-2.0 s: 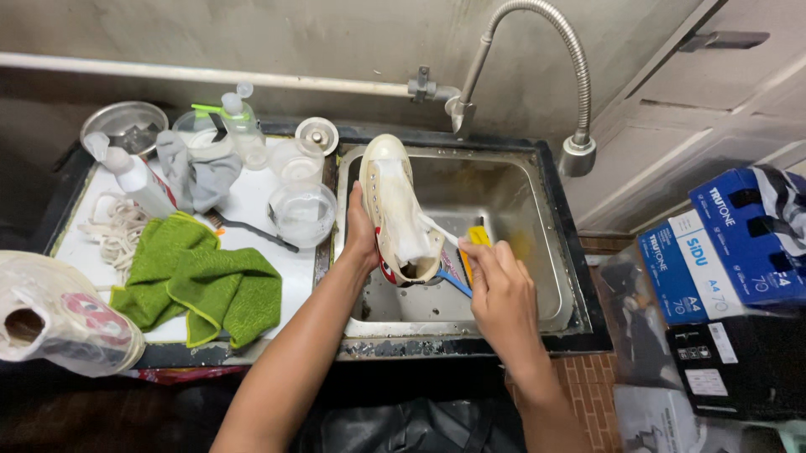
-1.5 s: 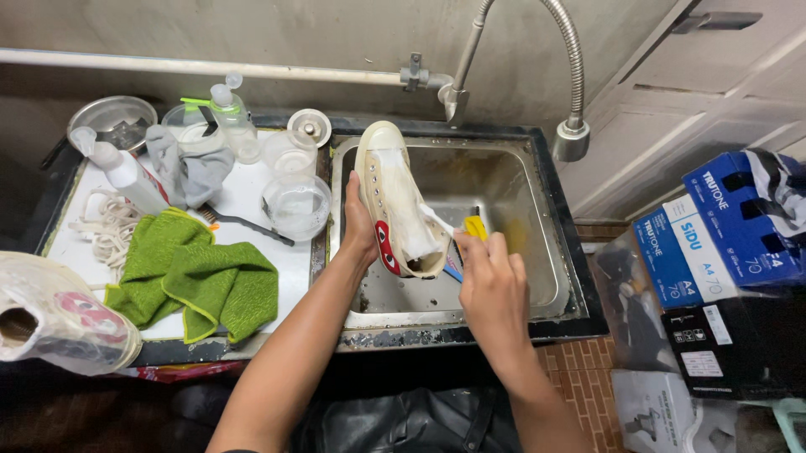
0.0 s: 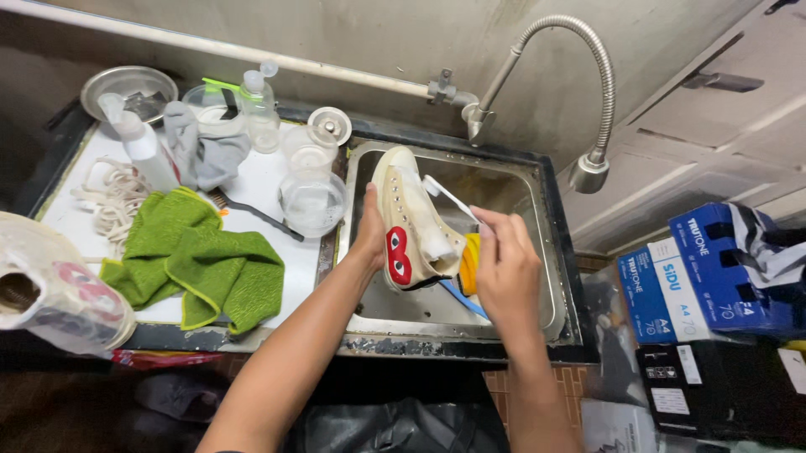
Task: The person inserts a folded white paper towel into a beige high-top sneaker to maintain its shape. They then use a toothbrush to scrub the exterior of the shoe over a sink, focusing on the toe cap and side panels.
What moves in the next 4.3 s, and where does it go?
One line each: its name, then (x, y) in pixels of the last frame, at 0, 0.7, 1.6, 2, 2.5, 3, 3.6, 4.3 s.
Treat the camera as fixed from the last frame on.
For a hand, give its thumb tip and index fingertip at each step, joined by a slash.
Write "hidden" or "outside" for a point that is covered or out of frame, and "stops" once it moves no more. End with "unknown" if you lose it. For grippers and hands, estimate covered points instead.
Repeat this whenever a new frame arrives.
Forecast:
white toothbrush: (456, 203) (474, 256) (458, 262) (349, 211) (456, 203) (450, 245) (390, 202) (460, 232)
left hand: (374, 184)/(410, 203) (371, 191)/(408, 199) (369, 192)/(406, 202) (382, 189)/(403, 203) (373, 182)/(407, 201) (379, 184)/(412, 205) (378, 184)/(410, 200) (369, 176)/(406, 186)
right hand: (488, 238)/(472, 223) (500, 289)/(486, 274) (489, 299)/(475, 279) (373, 230)/(361, 217) (485, 237)/(473, 223) (467, 268)/(455, 255) (426, 238)/(411, 222) (487, 276)/(474, 260)

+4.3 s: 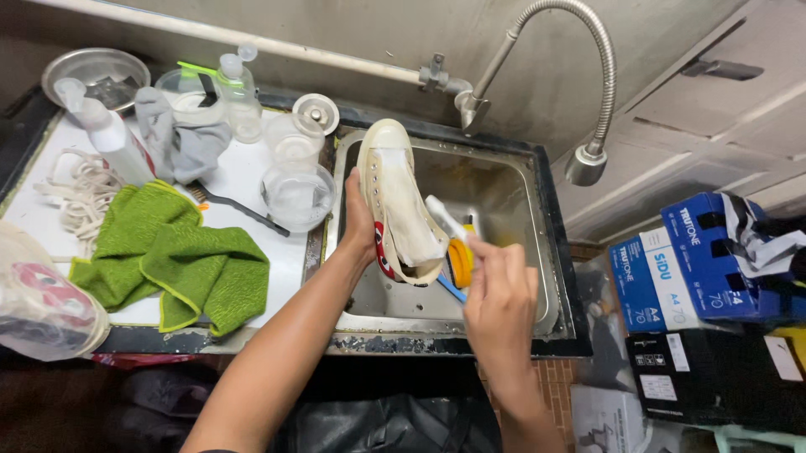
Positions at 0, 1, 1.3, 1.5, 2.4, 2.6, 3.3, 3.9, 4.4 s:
beige high-top sneaker with red heart logo: (397, 205) (403, 205) (404, 205) (404, 206) (410, 216) (397, 211) (405, 217) (402, 212) (436, 224)
white toothbrush: (455, 225) (459, 224) (461, 217) (452, 216) (464, 182) (378, 195) (429, 188) (477, 190) (532, 234)
left hand: (358, 165)/(398, 175) (357, 168)/(395, 174) (365, 168)/(396, 175) (368, 167)/(397, 173) (373, 168)/(400, 179) (372, 176)/(404, 186) (373, 172)/(412, 197) (367, 170)/(407, 194) (395, 186)/(433, 205)
right hand: (483, 271)/(469, 255) (479, 266)/(471, 248) (479, 254)/(471, 241) (470, 251)/(461, 236) (483, 216)/(472, 203) (411, 225)/(399, 211) (464, 210)/(446, 205) (515, 227)/(492, 214) (491, 280)/(493, 281)

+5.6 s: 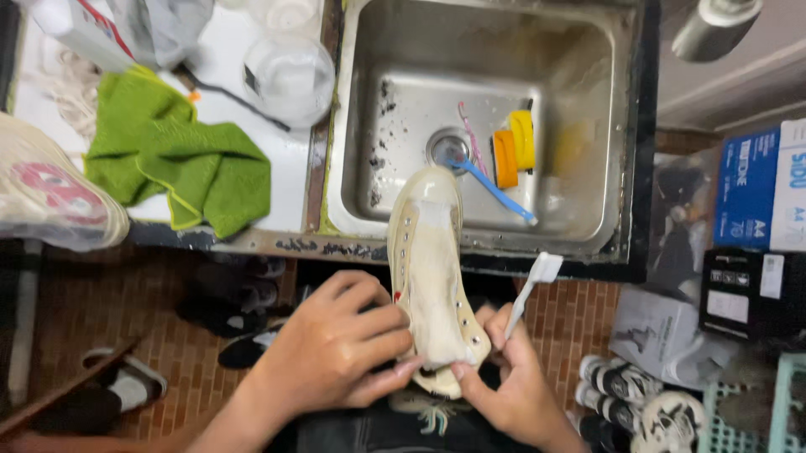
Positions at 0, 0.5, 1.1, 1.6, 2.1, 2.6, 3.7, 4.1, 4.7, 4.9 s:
beige high-top sneaker with red heart logo: (432, 277) (422, 271) (422, 258) (438, 256) (436, 258) (431, 261) (417, 289) (409, 303) (420, 276) (444, 257)
white toothbrush: (523, 299) (491, 348) (529, 367) (528, 341) (506, 368) (510, 362) (585, 284) (333, 86) (498, 159) (524, 312)
left hand: (429, 361)/(397, 356) (432, 364)/(403, 340) (431, 333)/(407, 343) (423, 320)/(421, 332) (436, 331)/(437, 334) (460, 339)/(445, 336) (463, 347)/(439, 356) (439, 345)/(432, 364) (456, 343)/(431, 346) (459, 334)/(454, 336)
right hand: (459, 369)/(496, 354) (448, 356)/(469, 338) (446, 342)/(506, 358) (453, 350)/(494, 343) (459, 331)/(489, 344) (463, 329)/(504, 353) (473, 392)/(493, 330) (383, 119)/(371, 99) (534, 194)/(517, 176) (560, 337)/(548, 326)

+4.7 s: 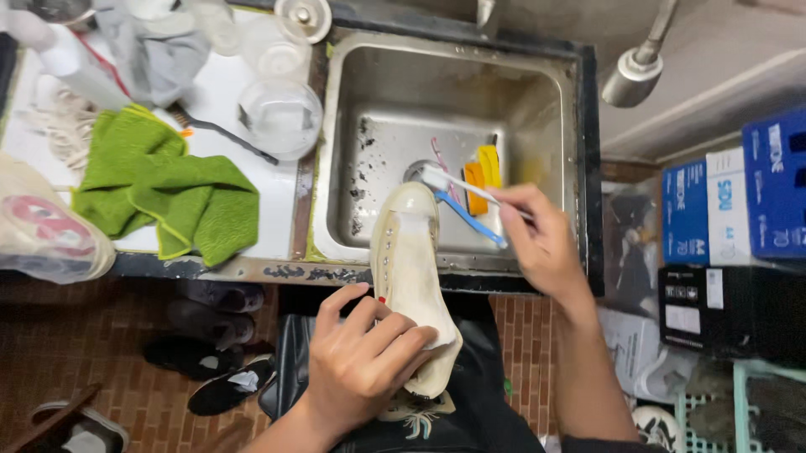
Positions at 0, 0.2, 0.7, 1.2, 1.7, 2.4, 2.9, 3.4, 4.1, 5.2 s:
beige high-top sneaker with red heart logo: (412, 284) (431, 268) (438, 268) (418, 273) (394, 293) (372, 291) (369, 289) (375, 294) (374, 301) (395, 293)
white toothbrush: (471, 189) (501, 323) (478, 302) (495, 277) (355, 151) (425, 186) (418, 307) (413, 252) (462, 369) (441, 361)
left hand: (444, 339)/(423, 346) (447, 333)/(442, 337) (446, 327)/(446, 338) (446, 338)/(430, 335) (405, 349)/(395, 361) (386, 354)/(389, 350) (387, 357)/(394, 347) (393, 354)/(395, 350) (374, 356)/(372, 340) (402, 341)/(389, 336)
right hand: (503, 217)/(488, 203) (534, 343)/(523, 334) (516, 334)/(504, 314) (536, 317)/(527, 293) (404, 170)/(388, 161) (474, 197)/(453, 188) (484, 298)/(444, 295) (470, 264)/(445, 252) (526, 382)/(504, 366) (483, 386)/(451, 373)

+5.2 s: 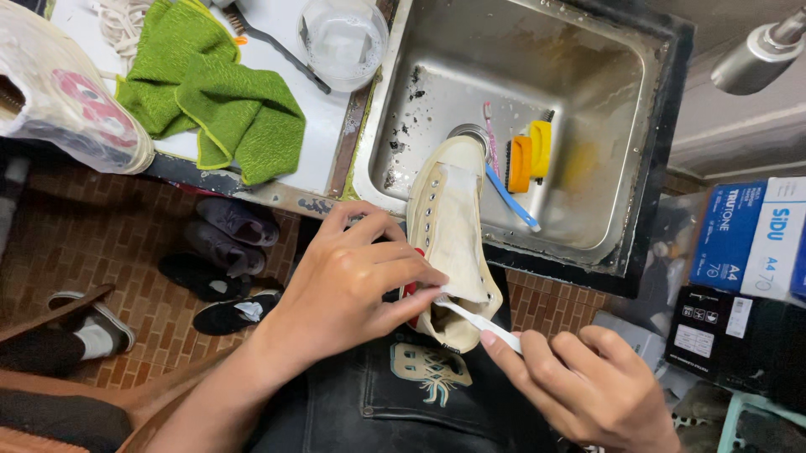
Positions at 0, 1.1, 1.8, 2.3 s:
beige high-top sneaker with red heart logo: (451, 242) (443, 270) (423, 239) (424, 234)
white toothbrush: (481, 322) (367, 46) (525, 216) (491, 277)
left hand: (449, 292)/(436, 285) (455, 329)/(430, 328) (422, 284)/(397, 300) (415, 276)/(390, 287)
right hand: (523, 356)/(491, 336) (403, 67)/(407, 67) (574, 236)/(553, 225) (553, 299)/(534, 277)

